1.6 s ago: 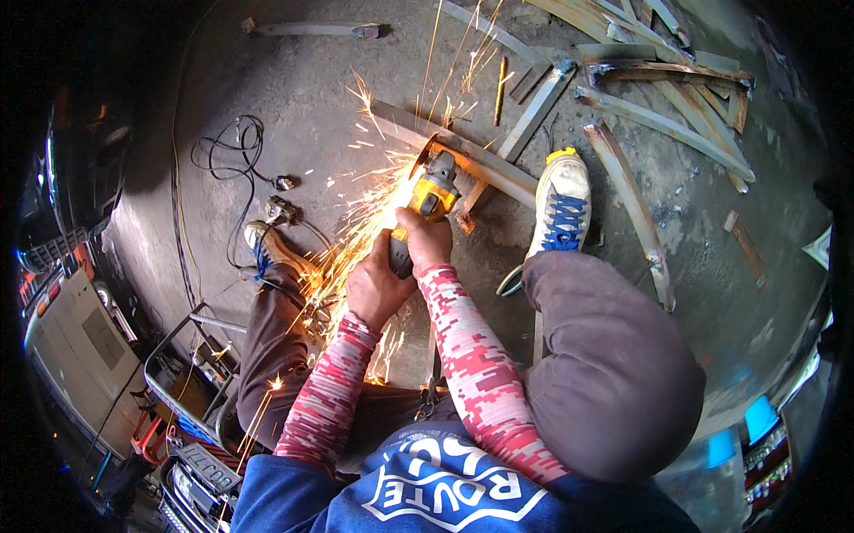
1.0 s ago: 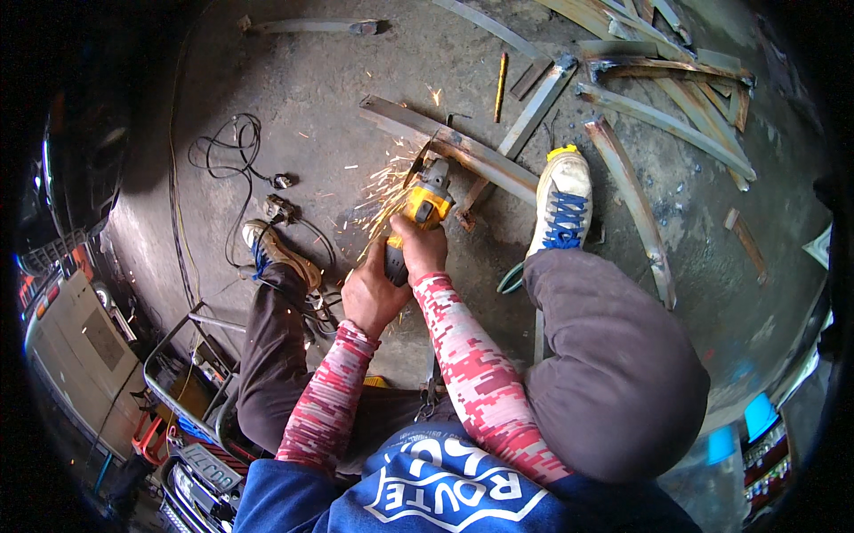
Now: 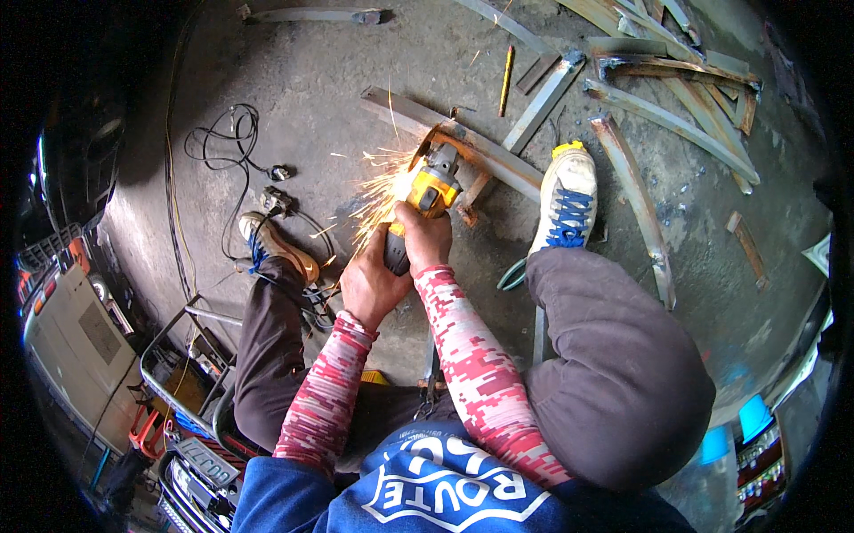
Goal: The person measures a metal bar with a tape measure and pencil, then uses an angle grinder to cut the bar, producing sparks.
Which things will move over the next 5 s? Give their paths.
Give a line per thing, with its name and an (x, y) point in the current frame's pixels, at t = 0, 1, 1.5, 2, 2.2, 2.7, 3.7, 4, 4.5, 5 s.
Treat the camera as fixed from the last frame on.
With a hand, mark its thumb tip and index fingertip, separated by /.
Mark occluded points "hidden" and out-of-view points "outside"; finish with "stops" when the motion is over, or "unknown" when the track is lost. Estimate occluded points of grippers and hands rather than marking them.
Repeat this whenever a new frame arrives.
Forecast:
yellow angle grinder: (427, 199) (430, 192) (430, 191) (435, 181) (435, 182) (436, 183) (437, 180) (437, 180) (439, 174) (437, 171)
left hand: (417, 266)/(384, 226) (424, 261)/(390, 222) (421, 260)/(388, 219) (428, 252)/(392, 214) (428, 254)/(390, 216) (427, 254)/(392, 215) (430, 253)/(393, 217) (428, 251)/(394, 216) (431, 246)/(396, 216) (430, 243)/(394, 209)
right hand: (398, 201)/(413, 201) (403, 202)/(413, 198) (401, 197)/(409, 201) (407, 193)/(414, 191) (405, 194)/(412, 193) (405, 191)/(412, 191) (406, 185)/(412, 188) (405, 188)/(414, 185) (407, 177)/(414, 181) (401, 180)/(409, 184)

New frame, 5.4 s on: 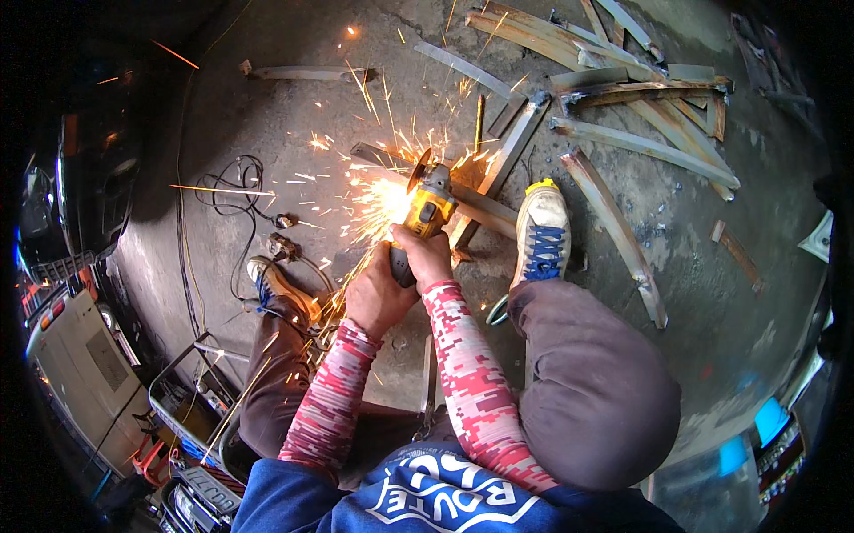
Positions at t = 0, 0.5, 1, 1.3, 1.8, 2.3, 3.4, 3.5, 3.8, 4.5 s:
yellow angle grinder: (426, 215) (425, 215) (427, 210) (428, 208) (428, 210) (398, 227) (314, 198) (319, 201) (325, 199) (321, 213)
left hand: (422, 279)/(390, 252) (422, 279)/(388, 251) (425, 273)/(392, 249) (426, 273)/(392, 249) (424, 275)/(393, 247) (401, 294)/(363, 261) (350, 228)/(327, 235) (351, 231)/(324, 232) (364, 223)/(337, 233) (255, 317)/(241, 304)
right hand: (393, 225)/(403, 231) (395, 226)/(406, 226) (397, 220)/(410, 225) (394, 218)/(409, 223) (395, 221)/(413, 227) (372, 244)/(395, 242) (421, 231)/(429, 228) (442, 229)/(447, 225) (415, 212)/(430, 201) unknown

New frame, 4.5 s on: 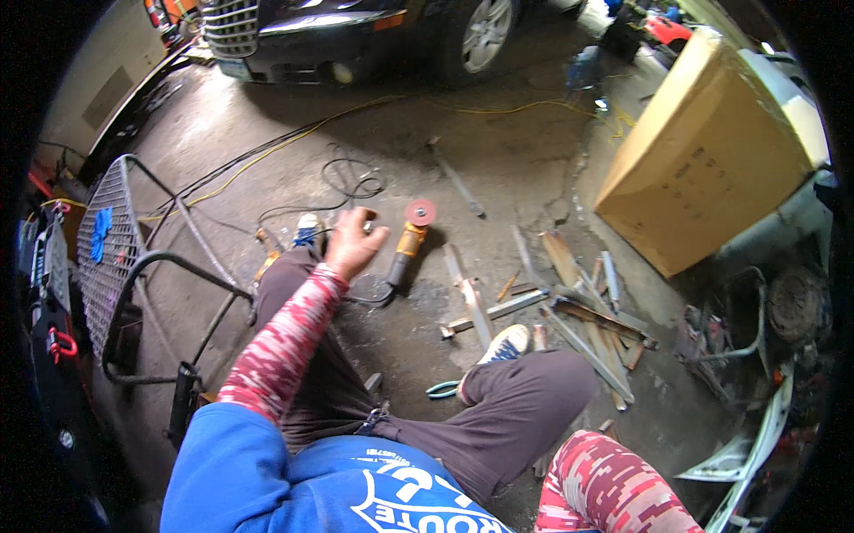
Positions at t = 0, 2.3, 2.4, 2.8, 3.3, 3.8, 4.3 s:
cigarette: hidden hidden hidden (441, 345) (466, 327) (440, 330) (423, 346)
left hand: (382, 231)/(371, 219) (354, 277)/(360, 267) (363, 363)/(376, 357) (354, 436)/(363, 430) (346, 451)/(339, 445) (328, 447)/(319, 442) (326, 447)/(319, 441)

